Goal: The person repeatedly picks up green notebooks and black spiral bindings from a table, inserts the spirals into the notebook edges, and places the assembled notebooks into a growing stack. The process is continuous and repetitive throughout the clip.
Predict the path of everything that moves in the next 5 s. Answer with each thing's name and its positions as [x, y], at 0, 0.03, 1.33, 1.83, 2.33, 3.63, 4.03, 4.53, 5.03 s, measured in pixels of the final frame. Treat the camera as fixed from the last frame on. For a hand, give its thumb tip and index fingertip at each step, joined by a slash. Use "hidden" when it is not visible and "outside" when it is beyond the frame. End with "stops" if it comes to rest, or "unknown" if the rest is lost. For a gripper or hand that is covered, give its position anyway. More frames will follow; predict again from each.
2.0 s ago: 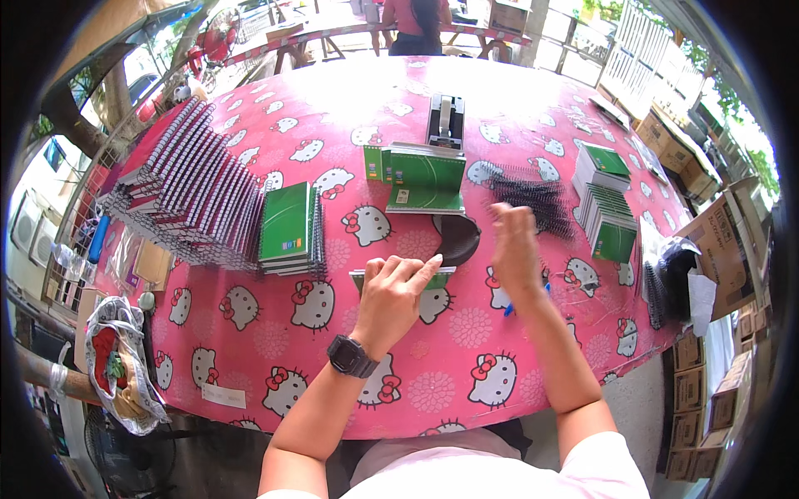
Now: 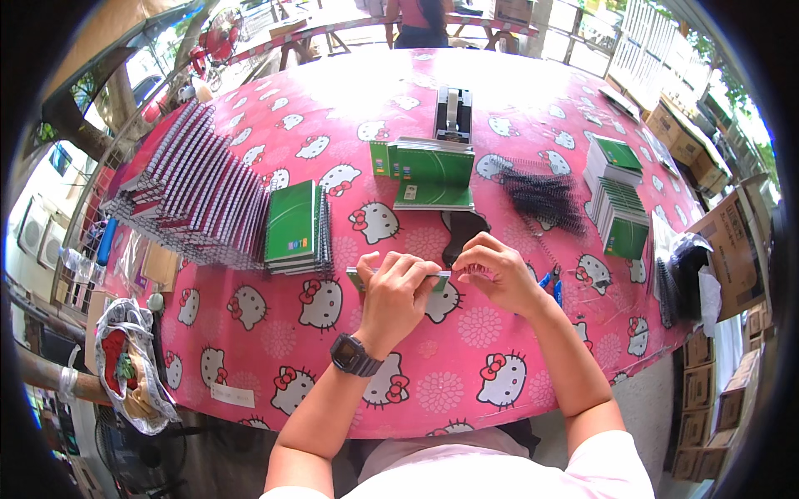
green notebook: [398, 279] [398, 279] [399, 284] [402, 275] [403, 279] [418, 290] [424, 284] [446, 291] [454, 295]
black spiral coil: [489, 274] [490, 275] [486, 279] [488, 275] [485, 282] [491, 313] [470, 305] [480, 302] [482, 301]
black curved rubber pad: [466, 231] [466, 231] [466, 231] [466, 231] [465, 234] [475, 283] [475, 273] [471, 269] [465, 269]
left hand: [435, 278]/[436, 272] [435, 278]/[436, 272] [436, 282]/[435, 271] [435, 279]/[432, 266] [454, 285]/[446, 275] [434, 301]/[426, 286] [432, 284]/[397, 218] [440, 293]/[420, 264] [449, 295]/[428, 268]
right hand: [460, 280]/[459, 267] [459, 280]/[459, 268] [464, 282]/[452, 259] [459, 279]/[467, 268] [462, 258]/[472, 222] [478, 294]/[458, 279] [474, 288]/[464, 272] [483, 279]/[470, 264] [475, 276]/[463, 264]

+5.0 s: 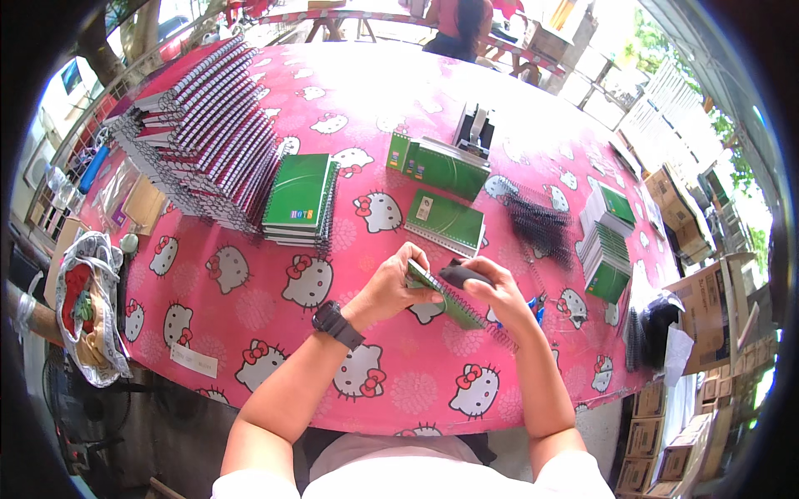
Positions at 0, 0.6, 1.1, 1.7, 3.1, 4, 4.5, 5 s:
green notebook: [444, 298] [449, 297] [449, 302] [448, 247] [473, 261] [291, 184] stops
green notebook: [444, 223] [444, 223] [444, 223] hidden hidden [457, 221] [460, 195] [447, 215]
black spiral coil: [472, 309] [464, 304] [461, 283] [457, 216] [472, 221] [313, 191] stops
left hand: [439, 297]/[424, 266] [439, 294]/[420, 262] [434, 270]/[432, 258] [438, 213]/[440, 199] [478, 223]/[467, 206] [434, 240]/[447, 200] [441, 198]/[450, 189] [414, 211]/[425, 180]
right hand: [476, 283]/[460, 270] [465, 287]/[454, 270] [443, 291]/[451, 260] [455, 230]/[463, 205] [480, 228]/[484, 216] [467, 253]/[473, 217] [484, 222]/[495, 200] [453, 227]/[459, 214]

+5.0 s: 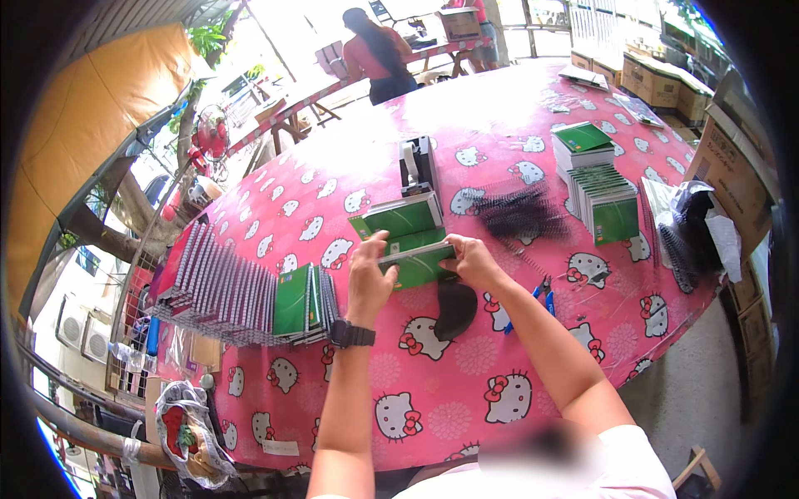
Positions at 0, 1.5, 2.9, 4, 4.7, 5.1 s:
green notebook: [416, 263] [423, 278] [412, 289] [413, 291] [422, 289] [424, 287]
green notebook: [416, 241] [416, 241] [416, 241] [404, 223] [426, 216] [430, 226]
black spiral coil: hidden hidden [481, 269] [463, 282] [467, 284] [475, 283]
left hand: [399, 269]/[391, 241] [416, 283]/[421, 257] [438, 282]/[430, 272] [445, 284]/[440, 276] [453, 279]/[447, 273] [454, 282]/[448, 276]
right hand: [439, 263]/[439, 249] [506, 238]/[509, 224] [451, 266]/[440, 255] [424, 231]/[419, 219] [440, 209]/[456, 190] [447, 210]/[462, 191]

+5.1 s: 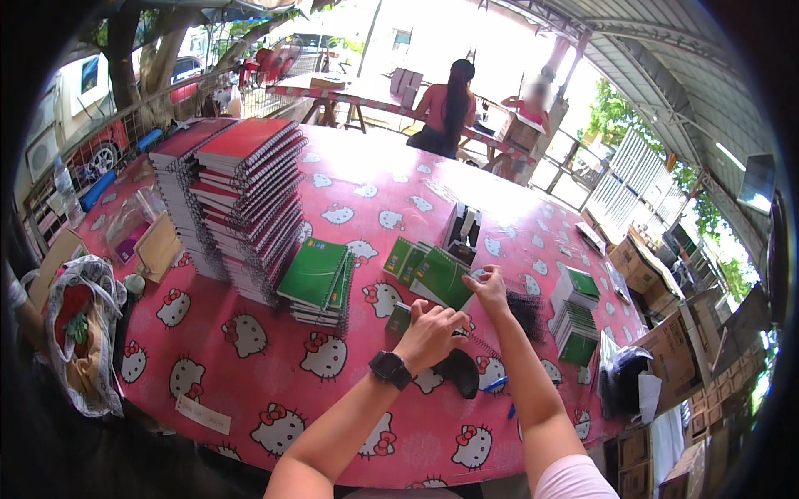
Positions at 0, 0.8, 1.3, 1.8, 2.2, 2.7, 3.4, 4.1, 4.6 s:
green notebook: [421, 326] [412, 346] [420, 369] [420, 371] [420, 372] [424, 367] [426, 379] [424, 375] [434, 371]
black spiral coil: [479, 342] [474, 359] [482, 384] [469, 382] [462, 382] [464, 383] [461, 392] [434, 375] [438, 355]
black curved rubber pad: [459, 372] [479, 348] [480, 354] [463, 357] [468, 365] [455, 359] [457, 361] [435, 352] [473, 338]
left hand: [464, 333]/[458, 327] [431, 351]/[433, 342] [425, 376]/[417, 364] [426, 377]/[414, 362] [429, 377]/[415, 363] [429, 377]/[425, 339] [421, 378]/[404, 353] [417, 372]/[405, 349] [413, 348]/[423, 337]
right hand: [461, 275]/[478, 268] [479, 350]/[490, 338] [467, 377]/[463, 351] [486, 364]/[452, 366] [492, 367]/[456, 363] [470, 364]/[448, 353] [469, 374]/[442, 363] [434, 366]/[429, 347] [426, 367]/[431, 339]

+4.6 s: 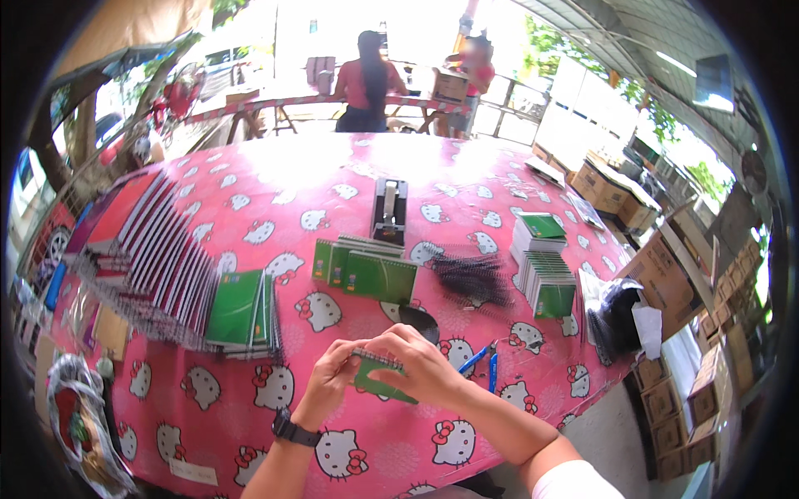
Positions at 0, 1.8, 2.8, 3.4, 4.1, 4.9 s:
green notebook: [385, 378] [373, 380] [229, 310] [236, 298] [237, 305] [237, 305]
green notebook: [381, 277] [381, 277] [381, 277] [381, 277] [342, 308] [359, 378]
black spiral coil: [385, 361] [372, 360] [255, 314] [259, 295] [259, 303] [259, 303]
left hand: [358, 359]/[366, 344] [346, 356]/[343, 353] [216, 337]/[191, 320] [280, 323]/[252, 293] [329, 339]/[279, 290] [368, 379]/[380, 366]
right hand: [372, 378]/[369, 347] [348, 356]/[361, 347] [391, 339]/[399, 312] [387, 342]/[392, 321] [375, 308]/[379, 288] [404, 333]/[403, 327]

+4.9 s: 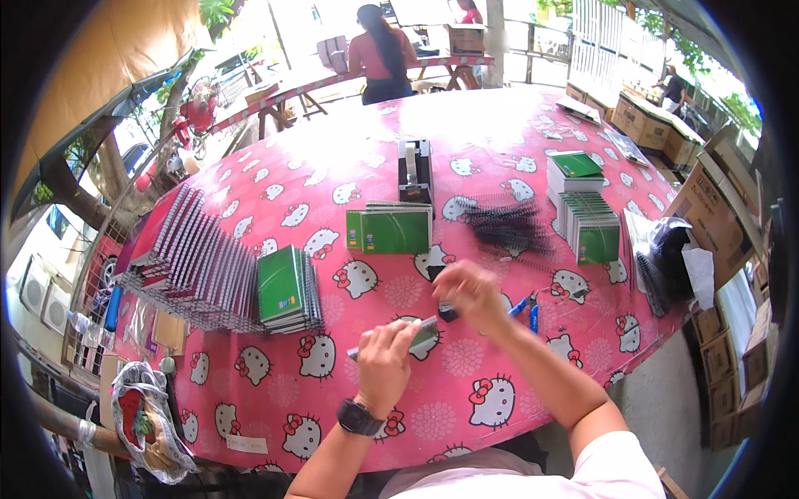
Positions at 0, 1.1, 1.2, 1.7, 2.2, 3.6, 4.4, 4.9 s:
green notebook: [399, 339] [388, 327] [389, 327] [389, 337] [392, 340] [390, 332] [403, 323] [410, 328]
black spiral coil: hidden [463, 299] [462, 301] [464, 321] [475, 343] [448, 332] [435, 328] [434, 332]
black curved rubber pad: [444, 293] [444, 293] [444, 293] [444, 293] [448, 291] [417, 316] [423, 306] [419, 305]
left hand: [406, 339]/[416, 325] [406, 323]/[411, 311] [407, 322]/[413, 313] [425, 334]/[417, 318] [442, 337]/[432, 324] [404, 337]/[387, 324] [389, 317]/[377, 295] [385, 313]/[382, 295]
right hand: [440, 290]/[438, 285] [450, 308]/[442, 298] [450, 310]/[440, 301] [446, 326]/[427, 300] [448, 312]/[442, 273] [425, 317]/[419, 312] [432, 309]/[424, 302] [427, 308]/[420, 302]

